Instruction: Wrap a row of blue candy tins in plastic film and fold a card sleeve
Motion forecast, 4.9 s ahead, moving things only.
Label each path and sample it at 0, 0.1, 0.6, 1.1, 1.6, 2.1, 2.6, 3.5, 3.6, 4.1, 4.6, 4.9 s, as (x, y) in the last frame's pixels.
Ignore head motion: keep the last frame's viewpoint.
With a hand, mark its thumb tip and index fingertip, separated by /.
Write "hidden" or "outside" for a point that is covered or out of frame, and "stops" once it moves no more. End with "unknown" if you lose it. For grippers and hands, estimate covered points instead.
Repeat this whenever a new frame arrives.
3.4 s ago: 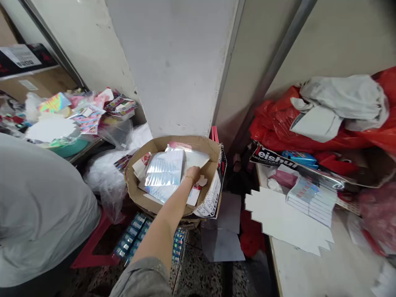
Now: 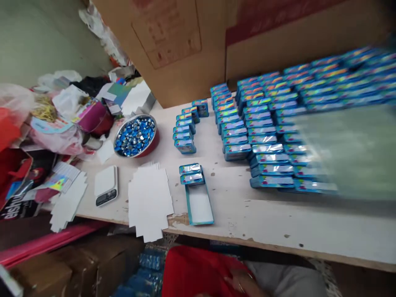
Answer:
blue card tray holding tins: (198, 198) (198, 198) (198, 198) (214, 207) (228, 224) (226, 220) stops
bunch of three blue candy tins: (184, 141) (184, 141) (184, 141) (184, 141) (184, 141) (183, 142) (183, 147) (229, 216) (228, 213) (226, 216) stops
blue candy tin: (184, 124) (184, 124) (184, 124) (184, 124) (184, 124) (184, 124) (184, 124) (184, 124) (184, 124) (185, 126) (180, 134) (185, 211)

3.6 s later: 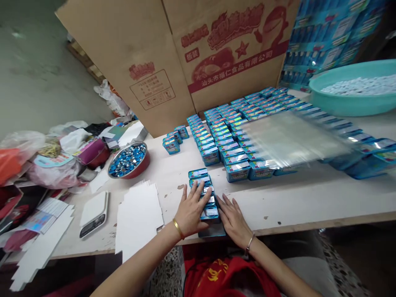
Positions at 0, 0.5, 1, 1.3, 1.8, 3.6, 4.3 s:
bunch of three blue candy tins: (208, 201) (201, 196) stops
blue candy tin: (172, 146) (173, 147) (169, 152) (170, 207) (209, 215) (209, 219) (209, 219)
left hand: (208, 224)/(214, 190) (175, 152)/(169, 138) (166, 156)/(163, 151) (163, 206)/(158, 186) (209, 229)/(212, 211) (180, 195)/(178, 190) (253, 159)/(234, 149)
right hand: (220, 210)/(213, 196) (213, 225)/(215, 197) (209, 234)/(216, 193) (211, 236)/(219, 194) (211, 232)/(225, 194) (271, 140)/(271, 137) (254, 119)/(250, 123)

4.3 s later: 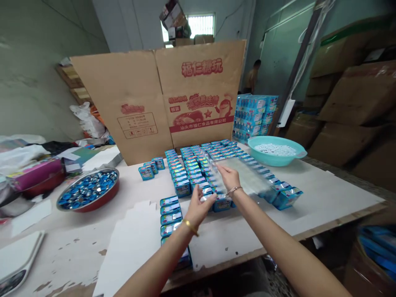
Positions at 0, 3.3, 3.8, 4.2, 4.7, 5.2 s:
single clear plastic bag: (213, 177) (188, 213) (193, 215) (204, 227) (139, 258) (145, 249)
blue card tray holding tins: (173, 231) (175, 232) (183, 235) (189, 246) outside outside
bunch of three blue candy tins: (172, 229) (175, 230) (182, 230) (188, 242) outside outside
blue candy tin: (181, 258) (180, 252) (189, 253) (196, 274) outside outside
left hand: (215, 194)/(203, 186) (164, 220)/(173, 223) unknown
right hand: (216, 165)/(214, 167) (190, 234)/(185, 228) (197, 237)/(192, 236) (203, 255)/(196, 247) (147, 256)/(142, 252) (151, 272)/(146, 274)

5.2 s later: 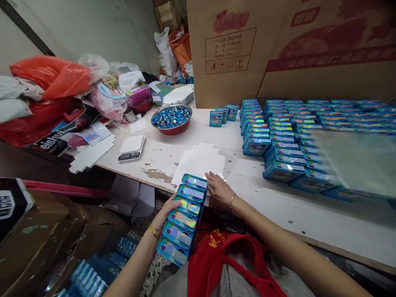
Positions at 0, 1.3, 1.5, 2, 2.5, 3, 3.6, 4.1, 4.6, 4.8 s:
single clear plastic bag: (204, 169) (205, 168) (206, 167) (210, 164) (213, 162) (208, 153) (207, 146) (206, 152) (205, 152) (203, 156)
blue card tray holding tins: (183, 219) (184, 217) (190, 213) (197, 206) (196, 195) (196, 186) stops
bunch of three blue candy tins: (183, 220) (183, 218) (190, 213) (198, 207) (196, 195) (195, 186) stops
blue candy tin: (173, 252) (174, 253) (182, 246) (189, 237) (190, 222) (190, 209) stops
left hand: (181, 201)/(187, 195) (181, 200)/(186, 196) (189, 197)/(191, 192) (197, 191)/(198, 185) unknown
right hand: (207, 185)/(202, 184) (207, 184)/(204, 184) (209, 183)/(204, 183) (213, 174)/(206, 172) (221, 164)/(212, 161) (219, 160)/(218, 163) (216, 161)/(214, 165) (216, 172)/(219, 174) (214, 176)/(214, 183) (215, 181)/(215, 188)

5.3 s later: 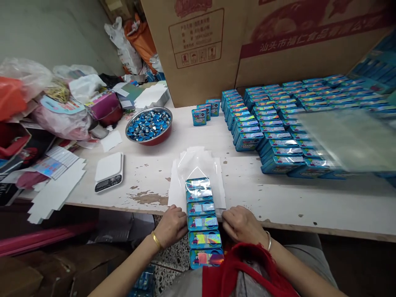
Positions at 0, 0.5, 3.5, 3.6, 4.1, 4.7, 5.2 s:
single clear plastic bag: (199, 186) (200, 229) (147, 153) stops
blue card tray holding tins: (203, 223) (203, 240) (147, 155) stops
bunch of three blue candy tins: (203, 223) (201, 236) (148, 150) stops
blue candy tin: (207, 258) (220, 271) (161, 149) stops
stack of white card blanks: (197, 181) (197, 181) (197, 181) (197, 181) (195, 190) (228, 185) (235, 189)
left hand: (188, 224)/(185, 228) (215, 282)/(206, 285) (117, 158)/(113, 160) (121, 169)/(105, 165) (141, 178)/(135, 171) (215, 195)/(203, 181) (244, 240)/(242, 226)
right hand: (227, 218)/(228, 225) (245, 247)/(251, 258) (158, 149)/(165, 152) (167, 153)/(172, 153) (202, 212)/(197, 191) (249, 219)/(239, 194) (266, 228)/(256, 203)

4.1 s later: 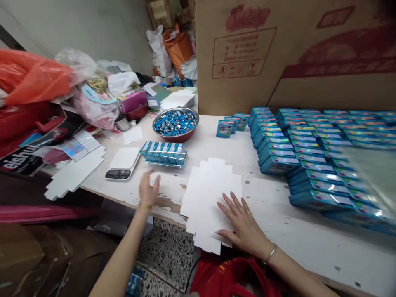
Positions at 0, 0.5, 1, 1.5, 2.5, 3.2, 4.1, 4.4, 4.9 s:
stack of white card blanks: (212, 202) (251, 205) (265, 215) (287, 226) stops
white and blue card sleeve: hidden hidden hidden (270, 216) (248, 200) (271, 208) (271, 203) (267, 200) (268, 198)
left hand: (160, 176)/(155, 168) (235, 213)/(223, 194) (269, 277)/(265, 258) (264, 276)/(260, 238) (249, 227)/(258, 230) (276, 259)/(268, 251) (268, 252)/(251, 217) (261, 233)/(246, 209) (271, 241)/(272, 227)
right hand: (219, 229)/(217, 204) (274, 252)/(265, 219) (296, 269)/(285, 235) (301, 253)/(298, 255) (277, 238)/(274, 238) (295, 271)/(278, 247) (292, 259)/(277, 238) (279, 250)/(264, 233) (283, 248)/(278, 236)

